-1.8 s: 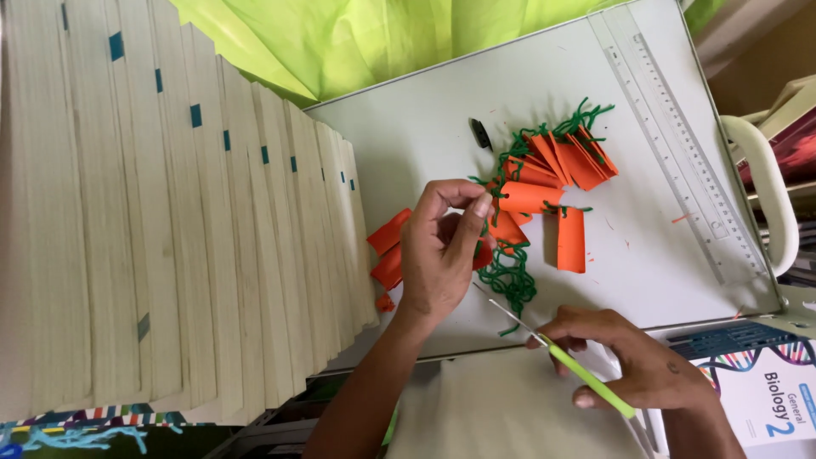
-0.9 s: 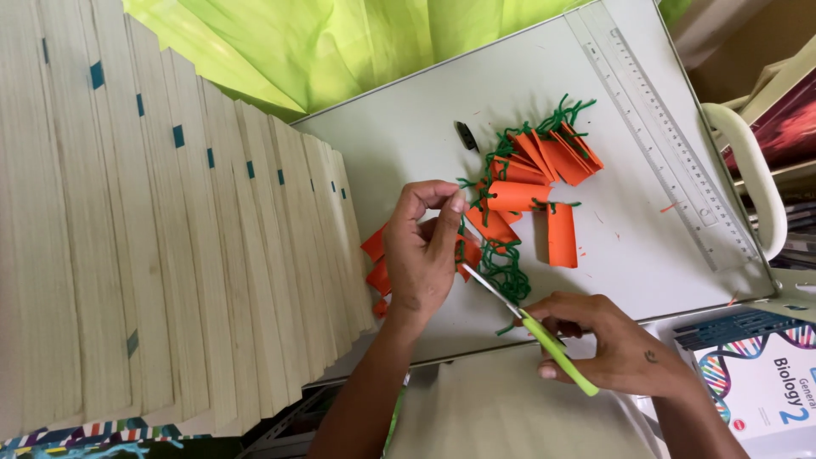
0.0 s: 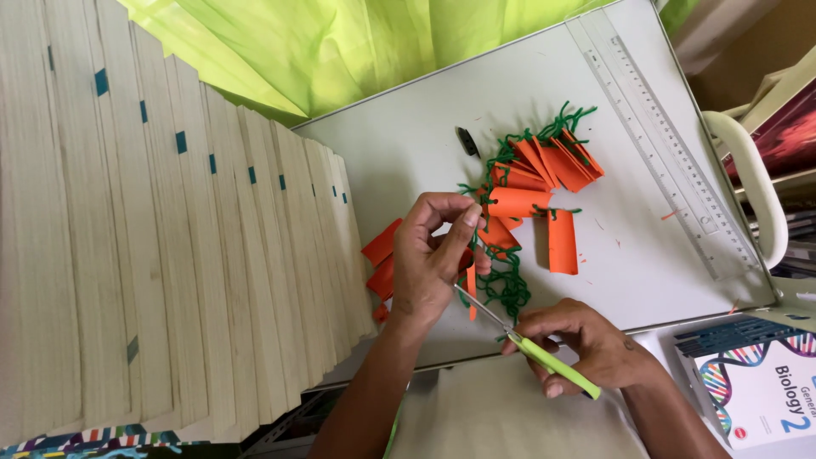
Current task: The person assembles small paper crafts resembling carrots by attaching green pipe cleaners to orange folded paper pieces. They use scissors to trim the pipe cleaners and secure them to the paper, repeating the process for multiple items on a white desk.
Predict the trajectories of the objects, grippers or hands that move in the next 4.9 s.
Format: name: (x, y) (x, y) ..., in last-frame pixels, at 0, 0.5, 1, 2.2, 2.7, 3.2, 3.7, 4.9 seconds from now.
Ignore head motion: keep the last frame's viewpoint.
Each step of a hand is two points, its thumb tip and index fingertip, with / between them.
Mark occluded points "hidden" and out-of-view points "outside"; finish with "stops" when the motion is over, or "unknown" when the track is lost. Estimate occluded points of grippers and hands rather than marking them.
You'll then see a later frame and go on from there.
green-handled scissors: (518, 338) (515, 326) (671, 280) (643, 256) stops
folded orange paper piece: (469, 283) (467, 283) (473, 267) (516, 249) (508, 255) (498, 256) (498, 252) (475, 234)
short green yarn strand: hidden hidden (467, 236) (503, 232) (499, 231) (493, 231) (493, 229) (464, 223)
left hand: (473, 212)/(470, 208) (470, 211)/(467, 208) (460, 204)/(457, 200) (498, 197)/(495, 192) (496, 196)/(495, 197) (490, 196)/(489, 196) (489, 197)/(489, 195) (454, 203)/(442, 192)
right hand: (546, 397)/(511, 357) (534, 382)/(514, 345) (675, 324)/(703, 297) (527, 274)/(518, 267) (517, 286)/(502, 285) (524, 280)/(496, 272) (519, 284)/(497, 274) (489, 268)/(491, 256)

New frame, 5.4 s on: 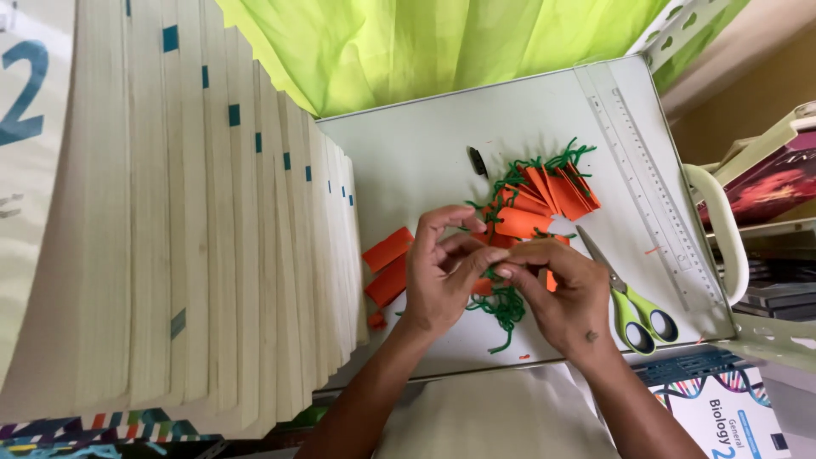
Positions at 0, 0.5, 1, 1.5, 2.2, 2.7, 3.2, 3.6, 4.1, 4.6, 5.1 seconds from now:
folded orange paper piece: (482, 283) (503, 268) (512, 270) (520, 271) (529, 272) (526, 270) (524, 268) (523, 266) (518, 267) (526, 272) (529, 259)
short green yarn strand: (492, 272) (514, 259) (531, 268) (525, 252) (529, 251) (527, 252) (526, 251) (521, 249) (512, 253) stops
left hand: (495, 255)/(468, 214) (521, 275)/(512, 249) (534, 278)/(525, 264) (521, 259)/(522, 237) (531, 257)/(526, 246) (529, 262)/(521, 236) (519, 256)/(520, 245) (516, 253)/(514, 243) (509, 259)/(508, 253) (516, 255)/(516, 246) (509, 257)/(503, 248)
right hand: (502, 271)/(510, 259) (527, 264)/(527, 259) (525, 251)/(543, 238) (535, 264)/(531, 247) (538, 250)/(550, 238) (544, 250)/(552, 237) (544, 252)/(552, 240) (544, 256)/(545, 237) (527, 273)/(529, 244) (533, 266)/(534, 250) (530, 267)/(540, 250)

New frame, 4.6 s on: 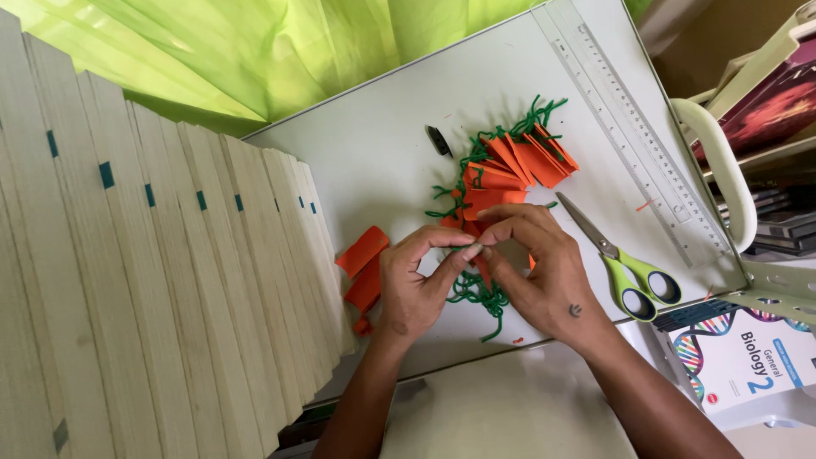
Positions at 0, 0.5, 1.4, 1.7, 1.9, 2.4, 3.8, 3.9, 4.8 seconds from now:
folded orange paper piece: (483, 265) (486, 250) (476, 253) (473, 254) (465, 254) (467, 263) (496, 276) (489, 288) (506, 284)
short green yarn strand: (467, 247) (461, 244) (458, 240) (474, 243) (469, 246) (480, 248) (493, 250) (501, 247) (512, 243)
left hand: (471, 249)/(469, 239) (468, 249)/(462, 240) (464, 244)/(461, 240) (456, 242)/(454, 241) (445, 236)/(451, 232) (457, 237)/(458, 238) (486, 261)/(482, 248) (489, 259)/(486, 249) (505, 269)/(502, 261)
right hand: (491, 257)/(488, 241) (485, 261)/(490, 243) (481, 242)/(485, 230) (490, 250)/(496, 238) (486, 251)/(490, 243) (502, 247)/(501, 243) (509, 252)/(503, 248) (514, 249)/(508, 243) (525, 239)/(520, 237)

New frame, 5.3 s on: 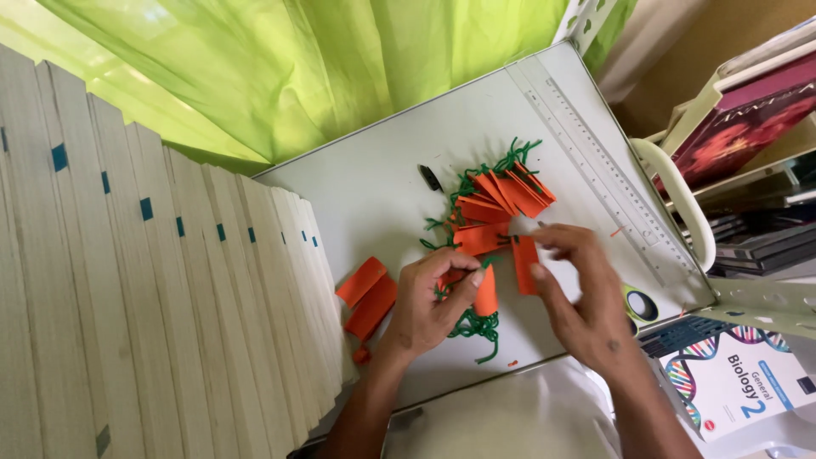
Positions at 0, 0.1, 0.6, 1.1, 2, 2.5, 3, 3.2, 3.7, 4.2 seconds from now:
green-handled scissors: (625, 293) (625, 293) (625, 293) (609, 281) (481, 312) (485, 336) (488, 358) (486, 370) (494, 361) (499, 353)
folded orange paper piece: (485, 291) (483, 287) (484, 291) (484, 287) (458, 277) (452, 284) (454, 296) (450, 298) (451, 304) (457, 301)
short green yarn strand: (487, 261) (485, 259) (492, 257) (493, 255) (453, 253) (444, 254) (443, 267) (439, 267) (445, 274) (448, 272)
left hand: (477, 275)/(474, 271) (474, 274)/(472, 265) (484, 269)/(480, 265) (481, 265)/(474, 269) (446, 264)/(441, 258) (437, 269)/(436, 265) (439, 280)/(437, 276) (432, 283)/(432, 277) (437, 288)/(437, 282) (443, 285)/(441, 280)
right hand: (536, 266)/(538, 240) (576, 289)/(586, 250) (618, 328)/(627, 285) (618, 342)/(631, 303) (536, 388)/(489, 354) (553, 385)/(492, 362) (545, 391)/(482, 362) (551, 402)/(486, 378) (558, 389)/(493, 365) (559, 391)/(494, 373)

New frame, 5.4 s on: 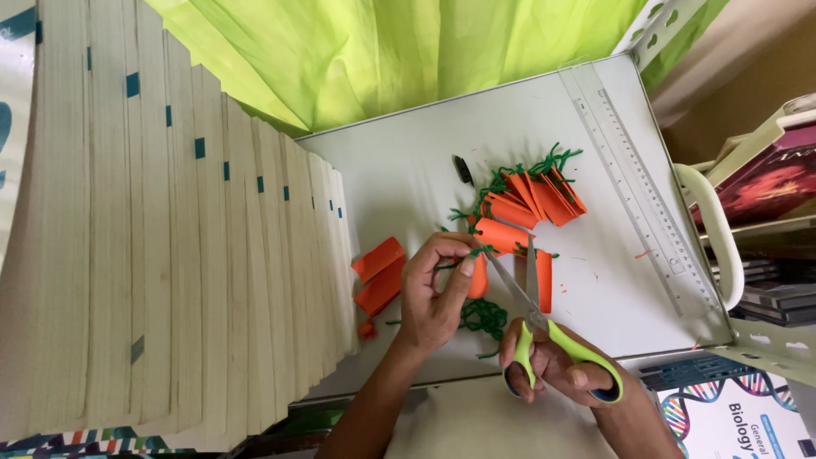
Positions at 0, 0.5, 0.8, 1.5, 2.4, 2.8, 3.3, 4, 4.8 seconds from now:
green-handled scissors: (538, 317) (527, 292) (527, 290) (634, 261) (600, 255) stops
folded orange paper piece: (478, 277) (483, 283) (485, 286) (491, 295) (530, 338) (518, 335) (603, 308) (555, 278) (555, 278)
short green yarn strand: (479, 251) (505, 274) (509, 279) (481, 266) (507, 296) (491, 301) (580, 278) (560, 247) (560, 247)
left hand: (469, 261)/(467, 256) (495, 285)/(493, 280) (499, 290)/(496, 286) (476, 276)/(465, 258) (490, 308)/(479, 304) (471, 314)/(463, 314) (451, 319)/(448, 318) (444, 341)/(440, 331) (430, 343)/(424, 337)
right hand: (582, 382)/(510, 358) (566, 352)/(495, 309) (561, 346)/(499, 302) (626, 317)/(667, 296) (515, 293)/(519, 288) (504, 320)/(502, 284) (573, 303)/(597, 296) (457, 318)/(449, 302) (406, 275)/(387, 257)

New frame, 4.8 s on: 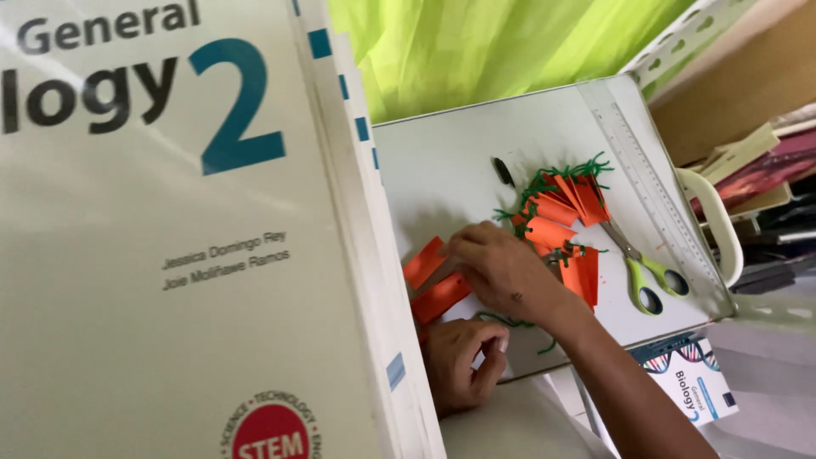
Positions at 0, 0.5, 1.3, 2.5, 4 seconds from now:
folded orange paper piece: (425, 261) (489, 286) (497, 269) (494, 281) (521, 293)
long tangled green yarn: (513, 321) (513, 321) (562, 303) (549, 299) (558, 340)
left hand: (499, 343)/(500, 336) (506, 344)/(506, 329) (504, 272)/(508, 254) (510, 281)/(504, 290) (553, 304)/(561, 296)
right hand: (464, 273)/(444, 254) (512, 279)/(503, 263) (498, 334)/(493, 307) (651, 311)/(626, 320) (574, 310)/(574, 286)

